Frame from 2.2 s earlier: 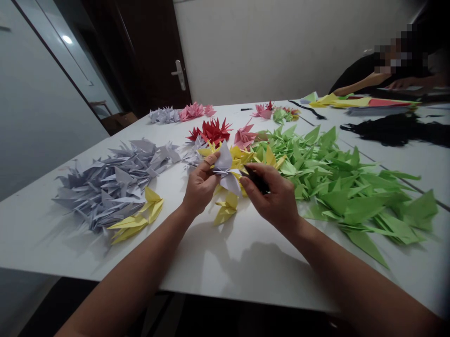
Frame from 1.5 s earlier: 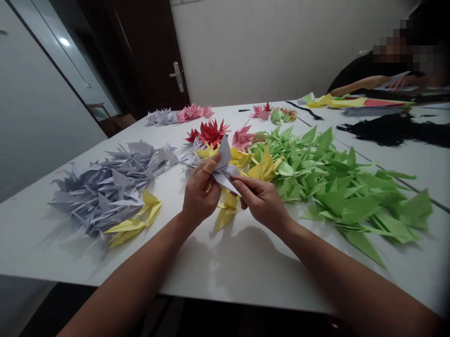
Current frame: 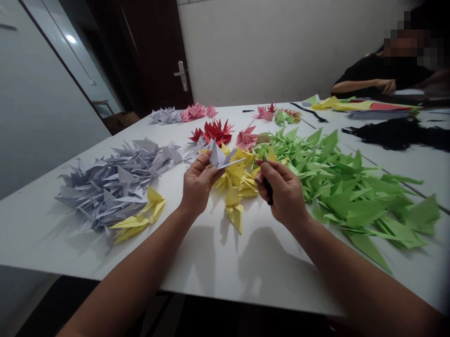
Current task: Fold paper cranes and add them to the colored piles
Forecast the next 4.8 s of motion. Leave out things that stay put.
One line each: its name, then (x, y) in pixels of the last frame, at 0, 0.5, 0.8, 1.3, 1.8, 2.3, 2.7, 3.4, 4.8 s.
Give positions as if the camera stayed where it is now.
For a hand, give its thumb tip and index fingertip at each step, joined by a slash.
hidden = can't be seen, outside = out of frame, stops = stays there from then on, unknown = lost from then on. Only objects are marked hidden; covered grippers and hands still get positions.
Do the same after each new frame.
lavender paper crane: (220, 158) (239, 168) (239, 167) (178, 140) hidden hidden hidden hidden hidden
small black tool: (267, 188) (259, 183) (258, 181) (262, 189) (263, 189) (255, 194) (248, 196) (255, 186) hidden
yellow paper crane: (155, 204) (155, 204) (155, 204) (155, 204) (155, 204) (155, 204) (155, 204) (161, 206) (232, 175)
left hand: (218, 166)/(215, 152) (240, 180)/(238, 167) (240, 177)/(229, 159) (181, 147)/(168, 145) (182, 155)/(170, 148) (182, 157)/(174, 149) (183, 157)/(177, 149) (159, 190)/(163, 186) (235, 175)/(232, 158)
right hand: (262, 163)/(258, 166) (244, 178)/(247, 172) (245, 176)/(248, 176) (250, 171)/(249, 172) (251, 171)/(249, 173) (235, 200)/(234, 191) (238, 197)/(236, 199) (243, 184)/(243, 187) (245, 183)/(242, 181)

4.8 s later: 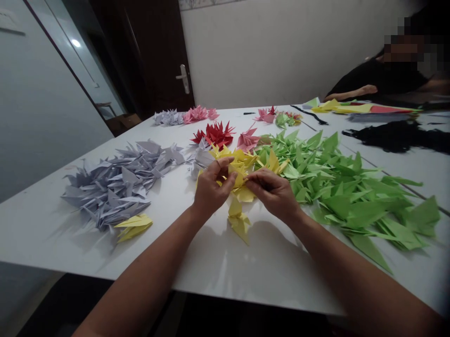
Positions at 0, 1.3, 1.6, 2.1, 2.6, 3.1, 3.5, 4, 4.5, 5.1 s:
small black tool: hidden hidden hidden hidden (271, 191) hidden hidden hidden hidden (250, 179)
yellow paper crane: (236, 174) (239, 168) (244, 169) (246, 170) (219, 161) (239, 171) (235, 165) (232, 166) stops
left hand: (238, 175)/(234, 159) (235, 172)/(218, 145) (237, 173)/(222, 146) (237, 175)/(223, 147) (221, 162)/(203, 144) (246, 182)/(238, 163) (235, 168)/(225, 156) (237, 170)/(230, 160) stops
right hand: (247, 183)/(244, 182) (241, 183)/(239, 188) (242, 180)/(246, 189) (242, 180)/(248, 189) (259, 169)/(254, 167) (245, 180)/(244, 176) (239, 186)/(238, 178) (244, 181)/(240, 178) stops

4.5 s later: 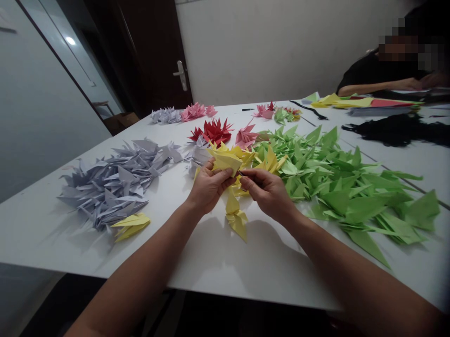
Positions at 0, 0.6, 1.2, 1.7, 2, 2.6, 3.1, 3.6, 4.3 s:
small black tool: hidden (247, 177) (249, 190) (269, 186) (275, 171) (273, 173) (281, 170) (266, 176) hidden
yellow paper crane: (226, 163) (225, 161) (217, 158) hidden hidden hidden hidden hidden hidden
yellow paper crane: (132, 226) (132, 226) (132, 226) (132, 226) (132, 226) (132, 226) (185, 199) (235, 173) (236, 174)
yellow paper crane: (237, 222) (237, 222) (234, 210) (243, 187) hidden hidden hidden hidden hidden
left hand: (236, 169)/(228, 157) (233, 167)/(225, 156) (221, 164)/(207, 148) (216, 165)/(211, 152) (212, 161)/(208, 150) (197, 168)/(201, 157) (141, 226)/(157, 223) (236, 169)/(227, 160) (239, 171)/(234, 162)
right hand: (240, 179)/(237, 176) (241, 178)/(238, 174) (233, 192)/(237, 195) (255, 162)/(259, 157) (260, 162)/(261, 156) (261, 167)/(261, 157) (269, 161)/(265, 155) (251, 172)/(246, 165) (247, 173)/(249, 171)

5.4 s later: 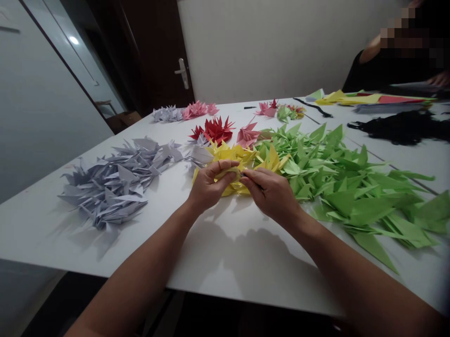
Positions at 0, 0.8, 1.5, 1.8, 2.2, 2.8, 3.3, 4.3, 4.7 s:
small black tool: hidden hidden (255, 182) (253, 187) (252, 191) (252, 187) (253, 189) (234, 207) (245, 222)
yellow paper crane: (232, 173) (232, 172) (216, 164) (223, 168) (227, 176) (231, 176) (233, 176) hidden hidden
left hand: (236, 174)/(238, 165) (237, 174)/(238, 165) (212, 152)/(209, 144) (212, 155)/(213, 154) (221, 165)/(222, 160) (224, 172)/(227, 159) (224, 172)/(227, 159) (179, 168)/(172, 160) (179, 193)/(174, 181)
right hand: (241, 179)/(238, 179) (241, 179)/(238, 181) (241, 180)/(236, 175) (240, 186)/(231, 175) (239, 187)/(228, 177) (239, 184)/(238, 176) (240, 184)/(238, 180) (227, 207)/(225, 201) (239, 225)/(238, 220)

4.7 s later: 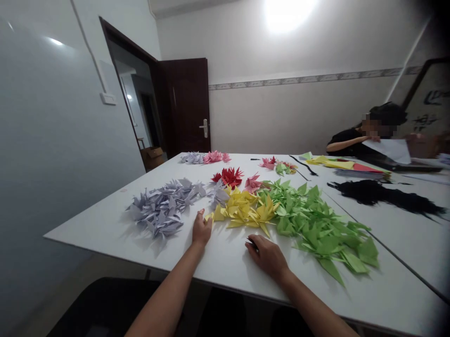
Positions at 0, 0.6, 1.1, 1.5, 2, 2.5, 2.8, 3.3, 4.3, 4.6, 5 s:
small black tool: (252, 244) (260, 252) (263, 254) (264, 252) (263, 253) (263, 252) (263, 252) (265, 253) (263, 251) (261, 249) (249, 209)
lavender paper crane: hidden hidden hidden hidden hidden (173, 230) (173, 231) (172, 229) (176, 232) (203, 222) (239, 196)
left hand: (209, 219)/(204, 210) (209, 219)/(210, 214) (195, 235)/(197, 228) (177, 238)/(175, 227) (176, 239)/(179, 227) (176, 238)/(179, 228) (176, 237)/(179, 233) (172, 236)/(169, 229) (176, 236)/(174, 230) (201, 223)/(197, 217) (240, 197)/(234, 194)
right hand: (249, 245)/(248, 243) (257, 251)/(256, 248) (258, 251)/(256, 248) (257, 251)/(255, 247) (257, 250)/(257, 248) (257, 250)/(257, 247) (257, 250)/(256, 246) (257, 251)/(257, 247) (257, 250)/(256, 246) (257, 246)/(253, 241) (245, 205)/(242, 199)

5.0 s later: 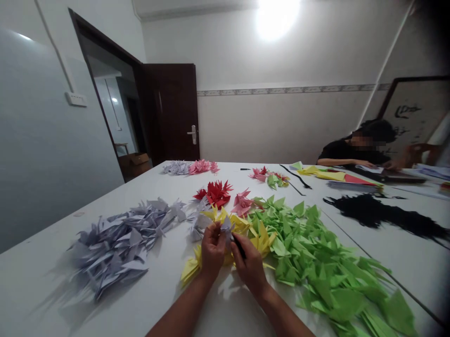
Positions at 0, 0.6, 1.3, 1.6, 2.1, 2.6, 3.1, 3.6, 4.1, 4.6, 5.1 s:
small black tool: (239, 247) (245, 247) (247, 247) (247, 247) (247, 248) (246, 250) (247, 249) (248, 246) (251, 244) (249, 255) (235, 273)
lavender paper crane: (226, 227) (233, 232) (236, 235) (237, 235) (235, 235) (228, 229) (229, 230) (228, 231) (239, 235) (231, 236) (180, 213)
left hand: (227, 229)/(220, 222) (233, 234)/(227, 227) (237, 238)/(231, 228) (238, 239)/(231, 229) (236, 237)/(232, 230) (229, 231)/(226, 225) (231, 231)/(227, 226) (229, 229)/(223, 229) (244, 245)/(239, 234) (228, 233)/(225, 236) (182, 222)/(183, 217)
right hand: (234, 242)/(230, 232) (239, 244)/(235, 235) (241, 243)/(237, 235) (241, 242)/(237, 236) (241, 244)/(237, 236) (239, 246)/(235, 238) (239, 244)/(235, 238) (241, 244)/(240, 236) (245, 240)/(245, 236) (239, 250)/(237, 248) (225, 266)/(224, 272)

